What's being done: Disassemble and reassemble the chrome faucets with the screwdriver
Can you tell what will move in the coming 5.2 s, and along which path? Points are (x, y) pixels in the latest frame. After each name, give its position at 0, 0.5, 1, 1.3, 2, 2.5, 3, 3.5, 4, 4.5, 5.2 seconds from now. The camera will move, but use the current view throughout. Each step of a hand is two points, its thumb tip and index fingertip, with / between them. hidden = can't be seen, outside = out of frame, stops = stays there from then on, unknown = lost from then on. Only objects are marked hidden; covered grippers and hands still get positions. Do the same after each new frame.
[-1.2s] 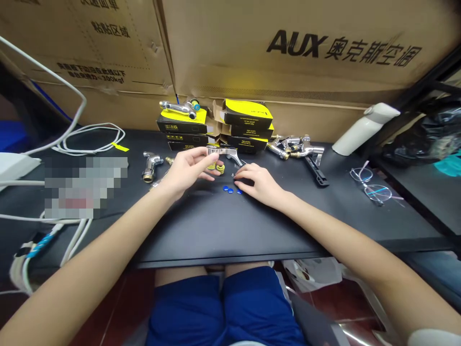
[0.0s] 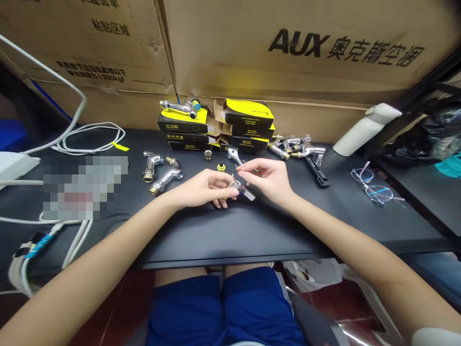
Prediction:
chrome faucet lever handle with valve cartridge: (238, 187) (237, 185) (232, 181) (232, 179) (233, 177) (231, 173) stops
left hand: (240, 194)/(239, 194) (242, 192)/(238, 193) (240, 182)/(238, 184) (241, 186)/(237, 185) (241, 187)/(239, 182) (240, 185)/(239, 178) stops
right hand: (240, 176)/(240, 175) (239, 182)/(237, 180) (239, 179)/(235, 176) (239, 180)/(236, 177) (240, 183)/(233, 177) (239, 184)/(230, 174) (240, 183)/(233, 175) (240, 182)/(233, 176) (241, 182)/(232, 178) (241, 182)/(234, 178) (249, 173)/(244, 160)

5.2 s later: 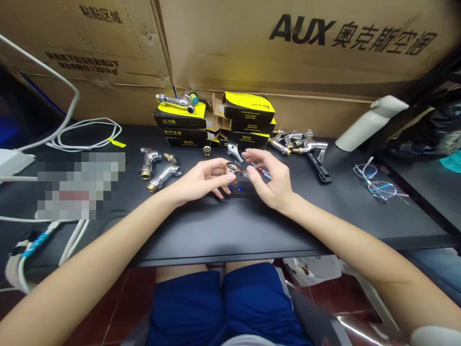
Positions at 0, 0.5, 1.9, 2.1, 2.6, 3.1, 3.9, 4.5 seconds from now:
chrome faucet lever handle with valve cartridge: (233, 169) (235, 169) (237, 171) (238, 173) (239, 174) stops
screwdriver with translucent red handle: (262, 172) (259, 168) (278, 144) (269, 146) (265, 150) stops
left hand: (239, 178)/(238, 176) (238, 176)/(236, 176) (235, 173)/(232, 169) (236, 177)/(232, 171) stops
right hand: (249, 169)/(244, 155) (253, 169)/(256, 166) (283, 135)/(269, 141) (277, 132)/(267, 145) (270, 134)/(264, 149) (270, 135)/(263, 149) (268, 136)/(264, 151) (265, 138)/(262, 152)

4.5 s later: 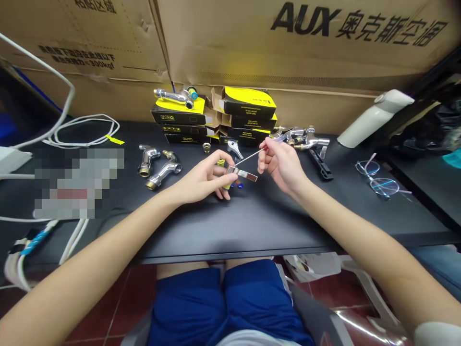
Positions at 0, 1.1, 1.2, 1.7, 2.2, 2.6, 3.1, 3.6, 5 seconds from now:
chrome faucet lever handle with valve cartridge: (240, 174) (230, 165) (223, 160) (212, 160) (208, 164) (205, 169) (199, 165) (207, 179) (211, 180)
screwdriver with translucent red handle: (265, 147) (263, 143) (260, 143) (252, 149) (248, 153) (247, 160) (241, 164) (240, 177) (240, 177)
left hand: (240, 177)/(232, 171) (230, 157)/(235, 156) (224, 148)/(231, 155) (211, 150)/(218, 157) (214, 145)/(213, 150) (218, 151)/(212, 156) (209, 147)/(209, 152) (220, 155)/(218, 170) (227, 163)/(222, 172)
right hand: (266, 133)/(262, 149) (273, 127)/(269, 135) (271, 130)/(267, 139) (256, 145)/(255, 148) (249, 157)/(247, 152) (250, 155)/(248, 165) (245, 165)/(251, 177) (240, 180)/(242, 181) (236, 181)/(238, 181)

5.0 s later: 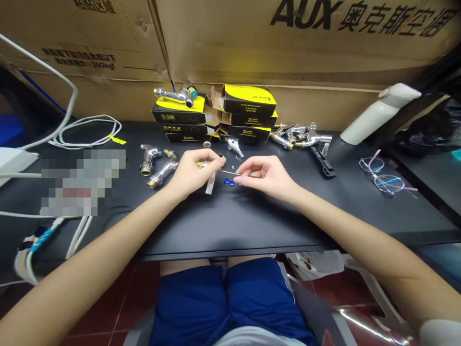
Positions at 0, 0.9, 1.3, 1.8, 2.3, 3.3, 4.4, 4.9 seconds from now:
left hand: (227, 161)/(222, 170) (233, 160)/(223, 167) (232, 172)/(227, 167) (229, 176)/(226, 174) (228, 153)/(224, 171) (220, 143)/(222, 163) (218, 151)/(213, 171) (216, 154)/(213, 172)

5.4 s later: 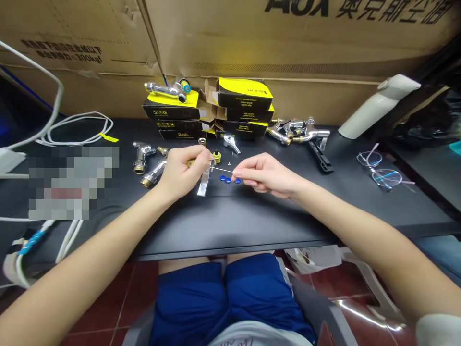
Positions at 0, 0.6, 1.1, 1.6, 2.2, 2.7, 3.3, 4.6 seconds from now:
chrome faucet lever handle with valve cartridge: (205, 177) (210, 173) (203, 148) (207, 148) (211, 147) (221, 156) (222, 155) (213, 157)
screwdriver with translucent red handle: (235, 173) (236, 171) (255, 142) (259, 154) hidden hidden hidden hidden
left hand: (208, 154)/(211, 169) (209, 151)/(210, 164) (194, 130)/(205, 132) unknown
right hand: (233, 174)/(234, 182) (233, 171)/(235, 179) (255, 146)/(255, 150) (263, 157)/(261, 160) (247, 156)/(248, 156) (239, 167)/(235, 164) (239, 166)/(236, 165) (238, 169)/(236, 170)

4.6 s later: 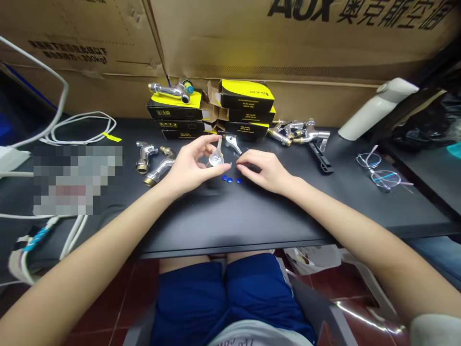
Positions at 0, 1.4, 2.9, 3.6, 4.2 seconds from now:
chrome faucet lever handle with valve cartridge: (216, 157) (213, 162) (217, 161) (223, 165) (219, 163)
left hand: (231, 169)/(225, 140) (226, 153)/(224, 157) (226, 166)/(229, 151) (233, 169)/(231, 153) (235, 171)/(224, 162)

